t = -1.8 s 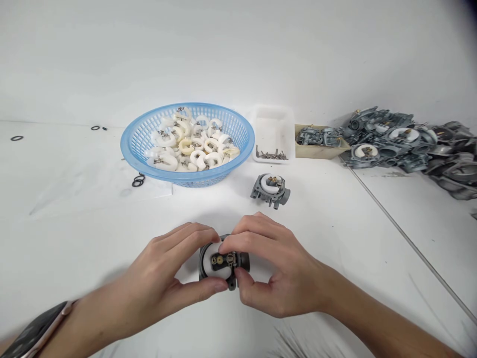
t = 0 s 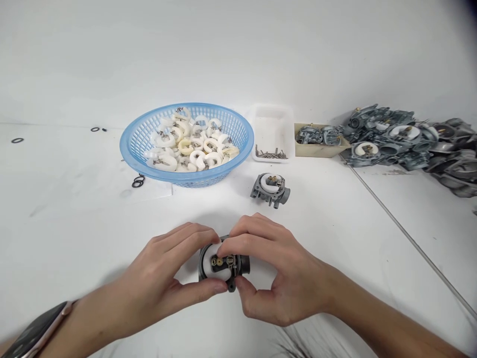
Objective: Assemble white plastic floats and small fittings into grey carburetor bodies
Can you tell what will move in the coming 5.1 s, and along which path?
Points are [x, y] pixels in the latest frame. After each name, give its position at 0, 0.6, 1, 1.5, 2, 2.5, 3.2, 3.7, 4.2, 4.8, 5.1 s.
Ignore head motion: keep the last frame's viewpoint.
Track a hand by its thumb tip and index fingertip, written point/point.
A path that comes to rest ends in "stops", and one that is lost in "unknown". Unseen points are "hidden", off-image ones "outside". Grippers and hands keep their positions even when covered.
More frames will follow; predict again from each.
left hand: [222, 276]/[221, 250] [221, 276]/[221, 250] [219, 276]/[222, 249] [222, 277]/[222, 250] [224, 277]/[221, 251] [224, 279]/[216, 257] [225, 278]/[215, 260] [220, 276]/[216, 261] [219, 276]/[217, 256] stops

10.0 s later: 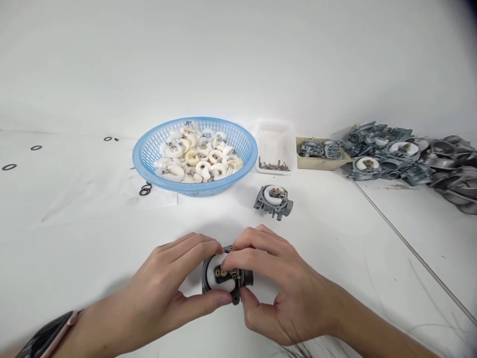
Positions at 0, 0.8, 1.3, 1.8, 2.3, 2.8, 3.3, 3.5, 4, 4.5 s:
right hand: [248, 284]/[225, 275] [245, 280]/[223, 272] [246, 278]/[224, 265] [250, 287]/[226, 276] [247, 280]/[225, 273] [246, 274]/[226, 268] [250, 283]/[226, 275] [249, 279]/[226, 273] [248, 274]/[226, 269] [249, 280]/[225, 272]

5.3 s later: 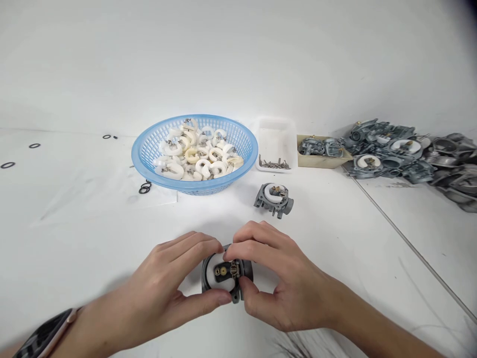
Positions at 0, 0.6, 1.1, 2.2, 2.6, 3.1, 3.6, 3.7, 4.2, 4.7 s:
right hand: [248, 272]/[226, 266] [249, 282]/[225, 276] [248, 280]/[224, 273] [248, 272]/[225, 266] [250, 277]/[225, 268] [250, 282]/[224, 275] [247, 273]/[227, 267] [247, 273]/[227, 268] [249, 278]/[226, 272] [247, 278]/[225, 272]

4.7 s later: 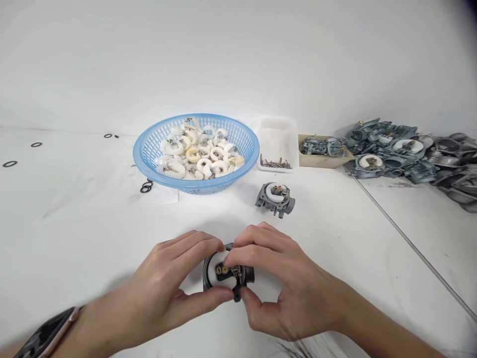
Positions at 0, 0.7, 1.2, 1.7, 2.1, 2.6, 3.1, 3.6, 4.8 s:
left hand: [228, 282]/[229, 260] [227, 285]/[227, 259] [229, 282]/[229, 257] [227, 283]/[227, 259] [226, 284]/[226, 260] [227, 286]/[226, 263] [225, 281]/[227, 262] [229, 284]/[226, 265] [226, 286]/[223, 268]
right hand: [248, 278]/[227, 271] [248, 273]/[228, 267] [248, 277]/[227, 270] [248, 277]/[226, 273] [248, 275]/[227, 265] [249, 276]/[225, 258] stops

